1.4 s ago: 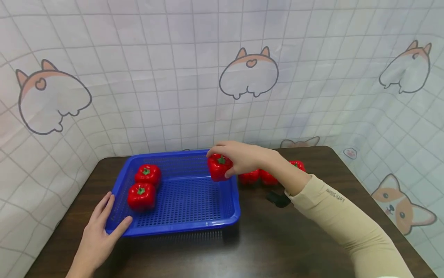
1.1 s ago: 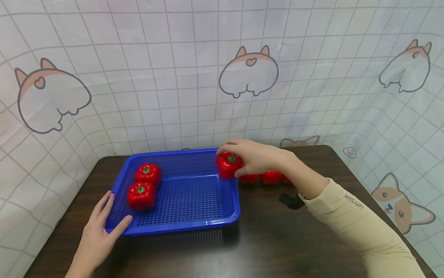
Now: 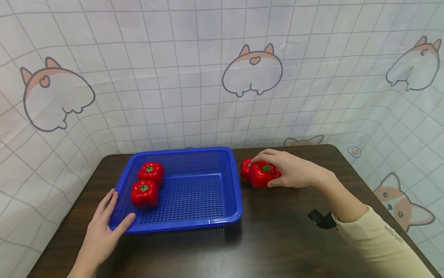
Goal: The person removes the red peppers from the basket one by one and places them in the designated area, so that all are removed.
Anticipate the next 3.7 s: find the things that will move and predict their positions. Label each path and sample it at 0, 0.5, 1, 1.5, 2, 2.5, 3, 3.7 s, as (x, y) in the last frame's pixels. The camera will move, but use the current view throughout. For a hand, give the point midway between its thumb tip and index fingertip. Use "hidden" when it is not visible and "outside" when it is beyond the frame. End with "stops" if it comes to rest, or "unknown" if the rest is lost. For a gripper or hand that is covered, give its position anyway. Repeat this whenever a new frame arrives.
red bell pepper: (263, 175) (261, 185) (259, 192) (257, 189) stops
right hand: (258, 173) (256, 185) (254, 192) (253, 188) (252, 179) (239, 169) (220, 163) unknown

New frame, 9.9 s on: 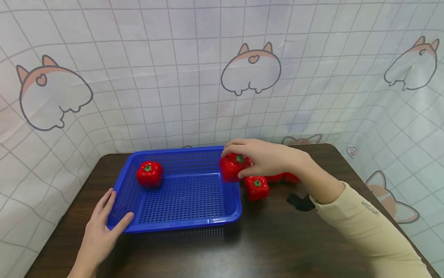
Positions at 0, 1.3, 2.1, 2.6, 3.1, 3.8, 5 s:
red bell pepper: (234, 167) (281, 175) (283, 189) (282, 191) (280, 188) stops
right hand: (230, 167) (274, 174) (276, 188) (274, 190) (273, 186) (263, 176) (213, 162)

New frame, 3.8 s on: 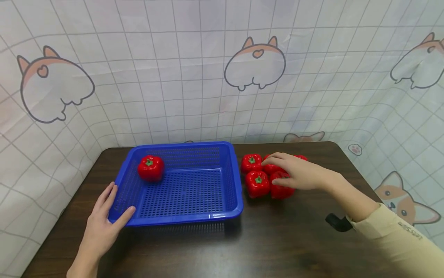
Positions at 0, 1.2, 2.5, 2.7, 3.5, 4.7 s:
right hand: (265, 173) (215, 159) (167, 164) (163, 166) (150, 172) (156, 173)

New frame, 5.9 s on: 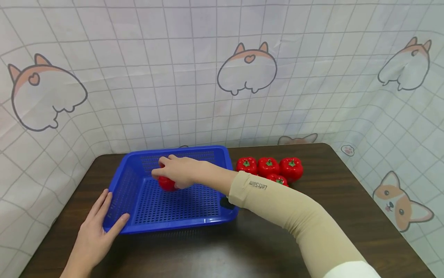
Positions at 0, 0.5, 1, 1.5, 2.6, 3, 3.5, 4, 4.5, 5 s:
red bell pepper: (169, 178) (183, 175) (202, 167) (221, 160) (272, 161) (286, 164) (304, 174) (305, 187) (302, 190) hidden
right hand: (167, 180) (182, 178) (200, 171) (219, 165) (269, 165) (282, 169) (299, 179) (300, 191) (297, 192) unknown

